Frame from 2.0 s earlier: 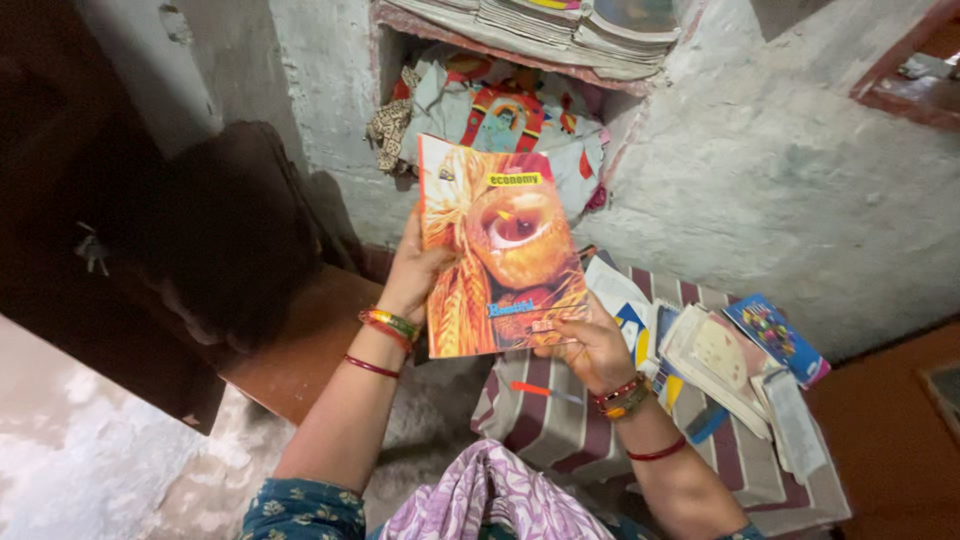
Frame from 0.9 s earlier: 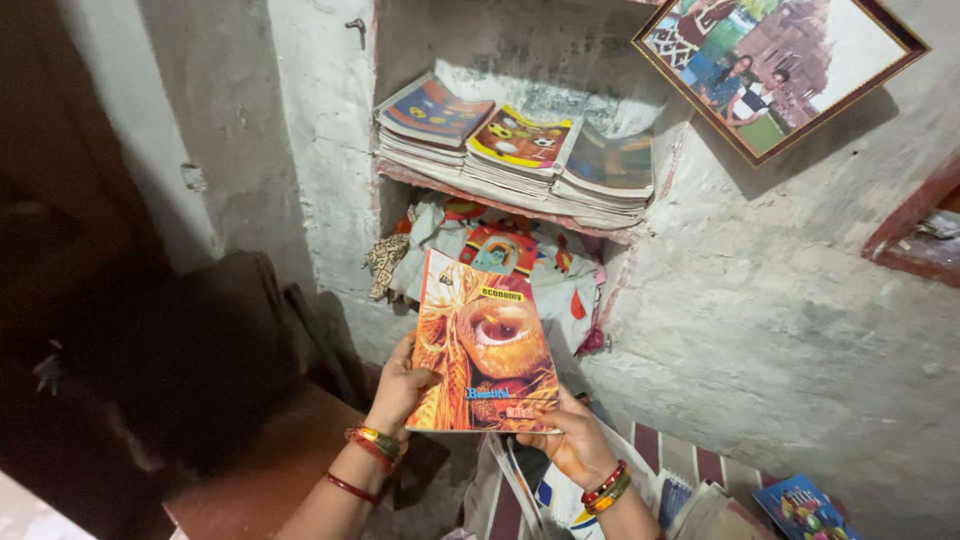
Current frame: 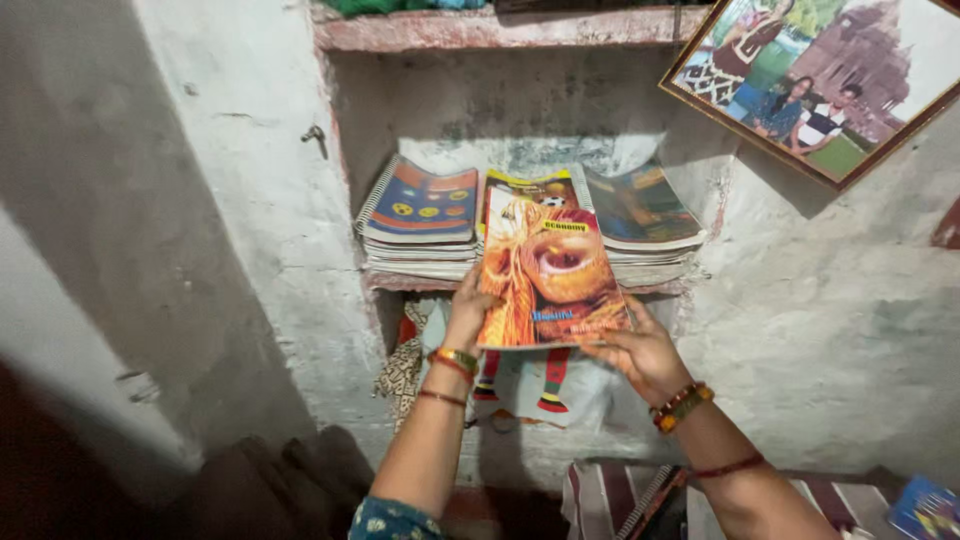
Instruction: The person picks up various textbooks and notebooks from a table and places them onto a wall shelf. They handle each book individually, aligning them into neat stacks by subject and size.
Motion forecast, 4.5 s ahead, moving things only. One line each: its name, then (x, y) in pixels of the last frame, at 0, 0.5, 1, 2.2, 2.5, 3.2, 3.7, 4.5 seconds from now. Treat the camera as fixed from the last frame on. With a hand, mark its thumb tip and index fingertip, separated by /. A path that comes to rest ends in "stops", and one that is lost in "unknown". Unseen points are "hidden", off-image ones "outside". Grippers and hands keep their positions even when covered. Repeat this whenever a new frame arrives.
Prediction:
orange Economy notebook: (546, 270) (533, 216) (540, 196) (535, 200) (535, 206) (535, 206) hidden hidden
left hand: (498, 302)/(488, 260) (504, 267)/(505, 242) (503, 242)/(512, 230) (506, 246)/(508, 230) (521, 286)/(516, 235) outside outside outside
right hand: (606, 330)/(606, 295) (585, 258)/(596, 240) (589, 246)/(602, 226) (590, 366)/(608, 352) (589, 380)/(603, 358) outside outside outside

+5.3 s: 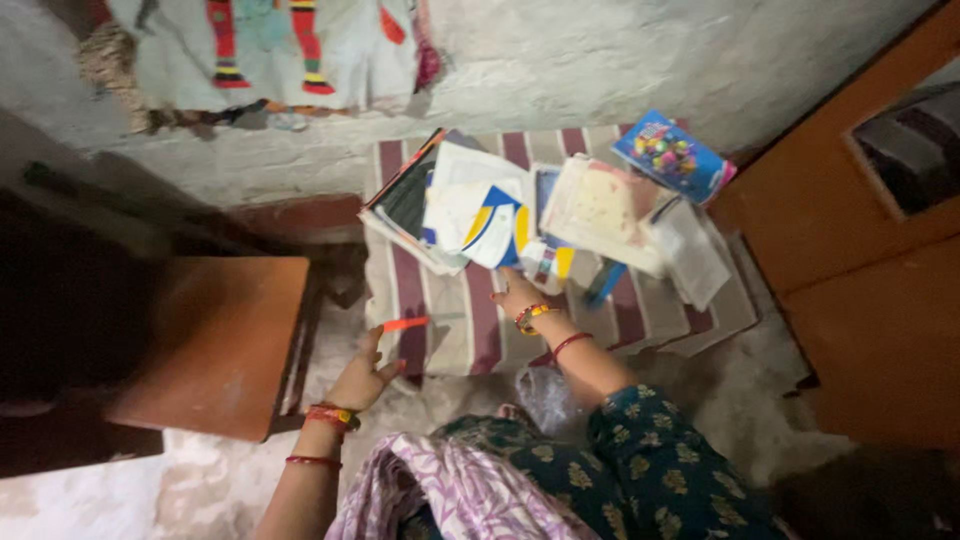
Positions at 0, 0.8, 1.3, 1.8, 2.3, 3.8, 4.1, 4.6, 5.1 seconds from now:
small white and blue booklet: (689, 252) (689, 252) (701, 243) (559, 253) (526, 284) (528, 271) stops
dark notebook with tyre cover: (410, 199) (410, 199) (410, 199) (410, 199) (410, 199) (484, 180) (445, 180) (413, 120) (387, 162)
left hand: (401, 365)/(377, 327) (475, 328)/(447, 297) (465, 332)/(437, 302) (471, 326)/(442, 296) (437, 311)/(409, 288) (463, 242)/(465, 220) (429, 194)/(426, 184) (367, 163)/(363, 147) (352, 207)/(342, 181)
right hand: (495, 297)/(503, 269) (637, 234)/(655, 206) (674, 262)/(693, 224) (569, 281)/(558, 260) (534, 279)/(520, 258) (483, 268)/(486, 242) (470, 244)/(466, 234) (494, 166)/(453, 192) (468, 177)/(457, 163)

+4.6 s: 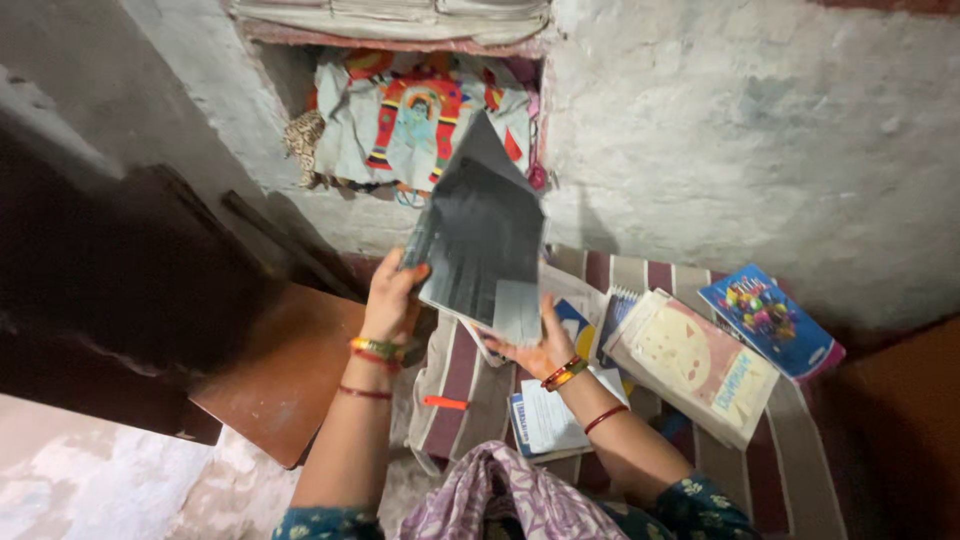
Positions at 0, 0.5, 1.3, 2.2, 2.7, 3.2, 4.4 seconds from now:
dark notebook with tyre cover: (480, 240) (442, 274) (329, 243) (403, 136) (421, 42) outside outside
left hand: (425, 270)/(425, 256) (396, 306)/(397, 280) (298, 253)/(308, 237) (355, 209)/(341, 163) (378, 114)/(357, 38) (412, 29)/outside outside
right hand: (546, 296)/(502, 307) (514, 302)/(509, 286) (389, 275)/(385, 260) (447, 200)/(452, 191) (460, 110)/(466, 105) (490, 26)/(491, 28) outside

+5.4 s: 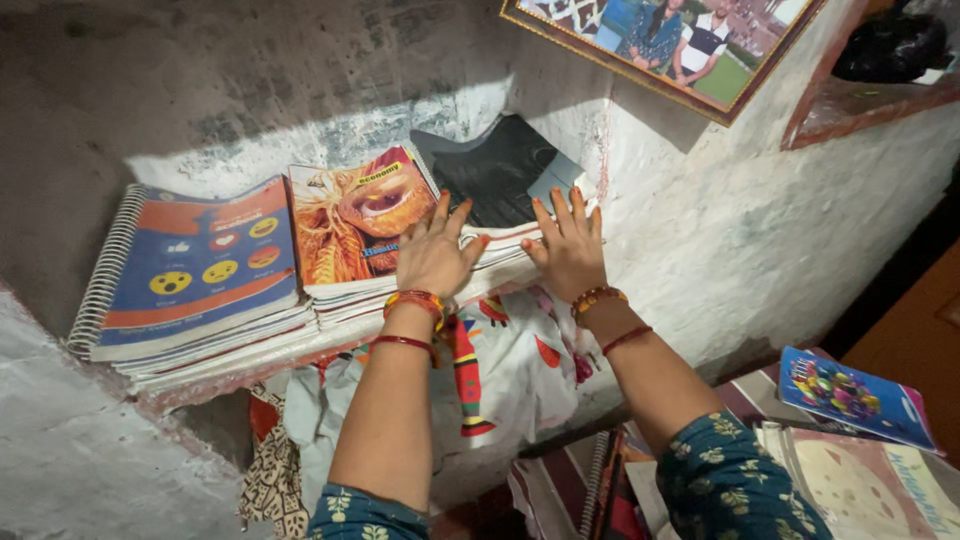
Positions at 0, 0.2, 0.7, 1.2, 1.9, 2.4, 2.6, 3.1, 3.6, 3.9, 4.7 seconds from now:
All in One Science textbook: outside outside outside outside outside outside outside outside (641, 536) outside (644, 516)
white booklet with blue and yellow design: (679, 534) (679, 534) (679, 534) (679, 534) (679, 534) outside (704, 537) (704, 535) (704, 526) stops
left hand: (487, 242)/(467, 201) (487, 245)/(463, 203) (488, 251)/(458, 201) (487, 264)/(430, 213) outside/(576, 539) outside outside outside outside outside outside
right hand: (524, 243)/(536, 200) (524, 254)/(537, 209) (522, 293)/(524, 236) (522, 482)/(511, 431) (685, 480)/(674, 429) outside/(736, 538) outside outside outside outside outside

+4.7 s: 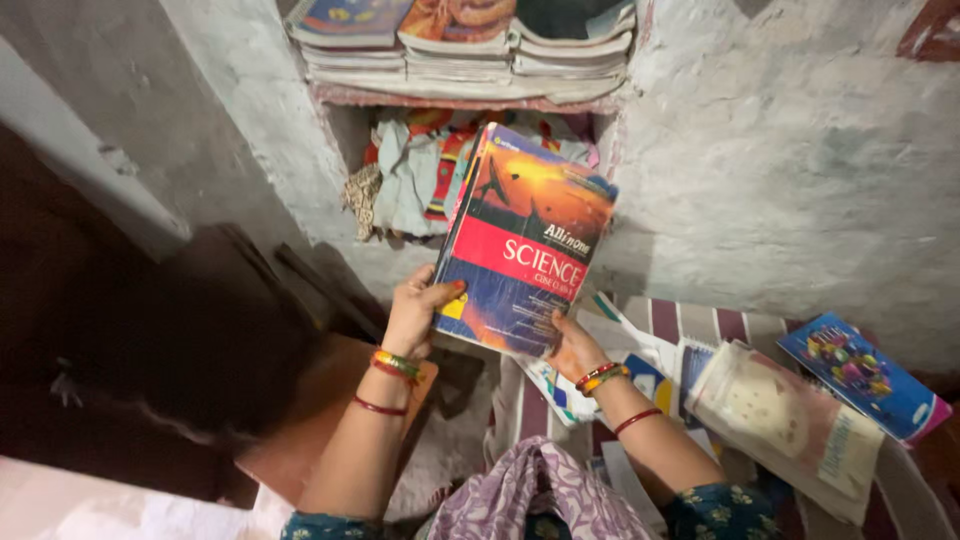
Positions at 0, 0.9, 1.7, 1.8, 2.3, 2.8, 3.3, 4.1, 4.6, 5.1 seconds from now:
All in One Science textbook: (523, 243) (436, 276) (388, 57) (385, 32) outside outside outside outside outside outside
left hand: (460, 288)/(462, 274) (380, 272)/(389, 265) (305, 81)/(312, 61) (301, 46)/(309, 34) (345, 24)/outside (350, 18)/outside (353, 18)/outside (349, 11)/outside (352, 19)/outside (362, 28)/outside
right hand: (557, 313)/(537, 305) (447, 264)/(444, 250) (388, 74)/(389, 56) (388, 50)/(391, 33) (400, 5)/outside outside outside/(438, 25) outside outside outside/(433, 7)

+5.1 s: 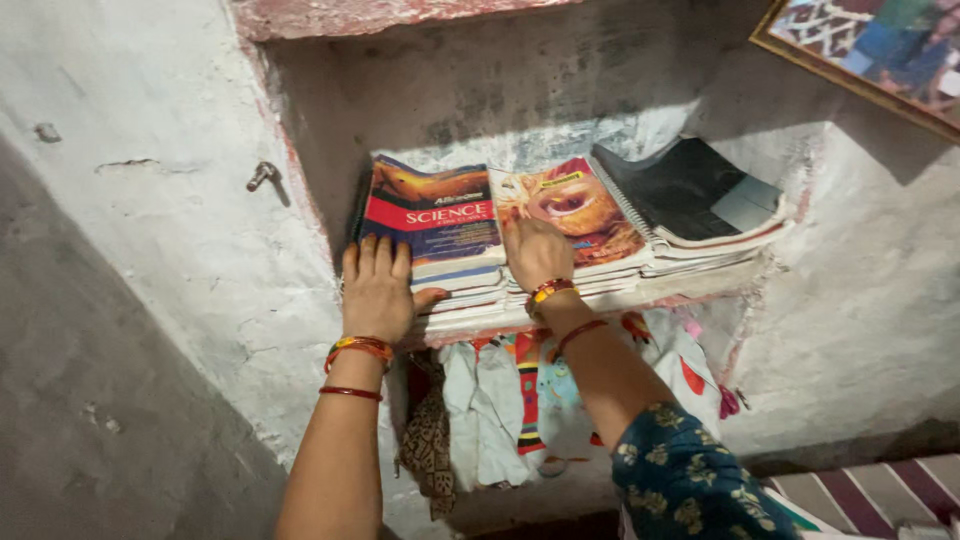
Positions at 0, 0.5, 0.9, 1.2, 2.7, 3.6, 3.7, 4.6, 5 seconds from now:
All in One Science textbook: (430, 214) (445, 218) (446, 231) (447, 265) stops
left hand: (446, 291)/(400, 242) (451, 283)/(400, 242) (446, 284)/(390, 245) (451, 324)/(393, 280) outside outside outside outside outside
right hand: (510, 223)/(520, 236) (526, 306)/(537, 266) (541, 402)/(547, 354) (568, 438)/(580, 387) outside outside outside outside outside/(814, 535)

